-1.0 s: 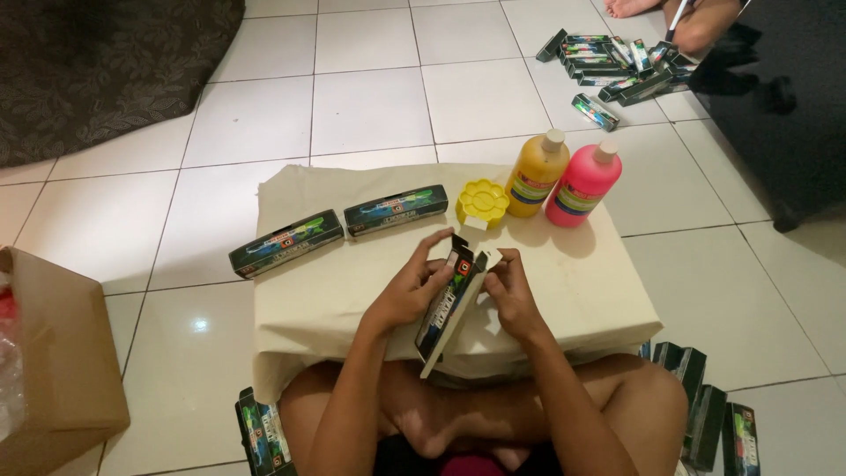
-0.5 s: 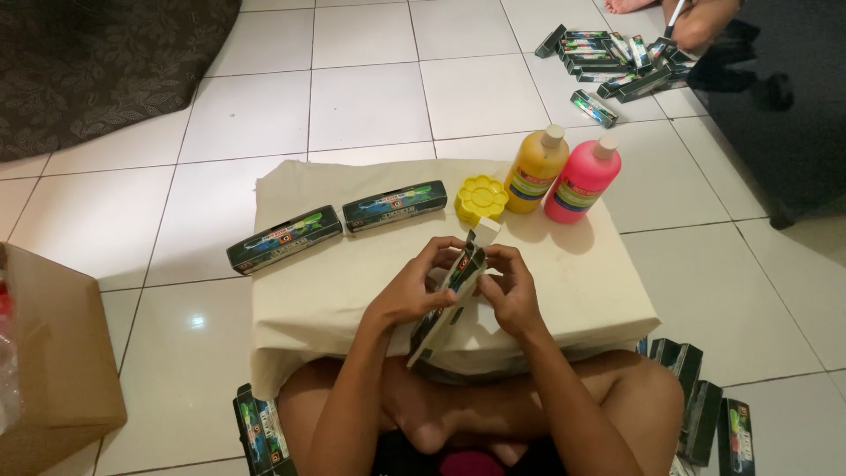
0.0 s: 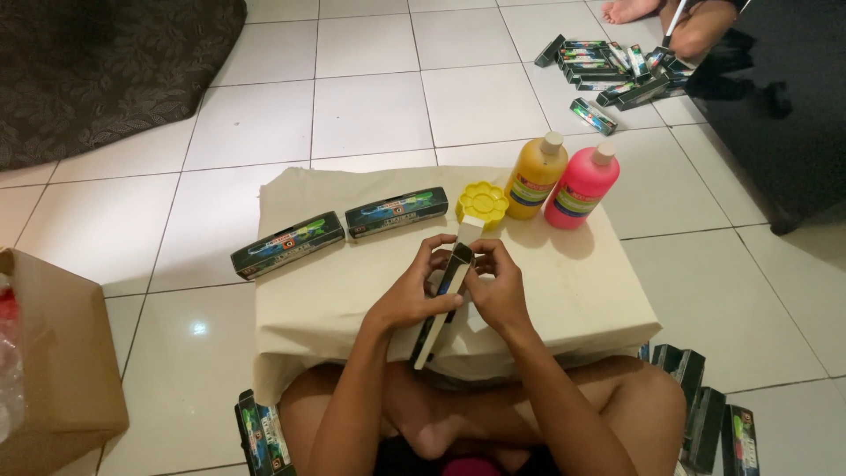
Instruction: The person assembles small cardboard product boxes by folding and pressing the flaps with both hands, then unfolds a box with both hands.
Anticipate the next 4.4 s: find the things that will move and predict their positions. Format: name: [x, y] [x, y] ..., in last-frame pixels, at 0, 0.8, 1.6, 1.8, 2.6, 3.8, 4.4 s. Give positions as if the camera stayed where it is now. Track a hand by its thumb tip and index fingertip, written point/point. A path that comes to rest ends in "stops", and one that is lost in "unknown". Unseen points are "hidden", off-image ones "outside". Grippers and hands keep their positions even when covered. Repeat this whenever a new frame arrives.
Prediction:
small black printed cardboard box with open flaps: [444, 299] [441, 299] [442, 305] [444, 307] [440, 309] [434, 297] [488, 286]
left hand: [465, 299]/[456, 240] [441, 287]/[454, 239] [435, 274]/[453, 242] [438, 273]/[456, 243] [427, 280]/[443, 235] [444, 270]/[450, 251] [451, 294]/[464, 266]
right hand: [464, 264]/[469, 249] [472, 249]/[466, 232] [485, 254]/[483, 251] [478, 254]/[479, 250] [473, 261]/[460, 251] [469, 261]/[470, 263] [468, 265]/[458, 274]

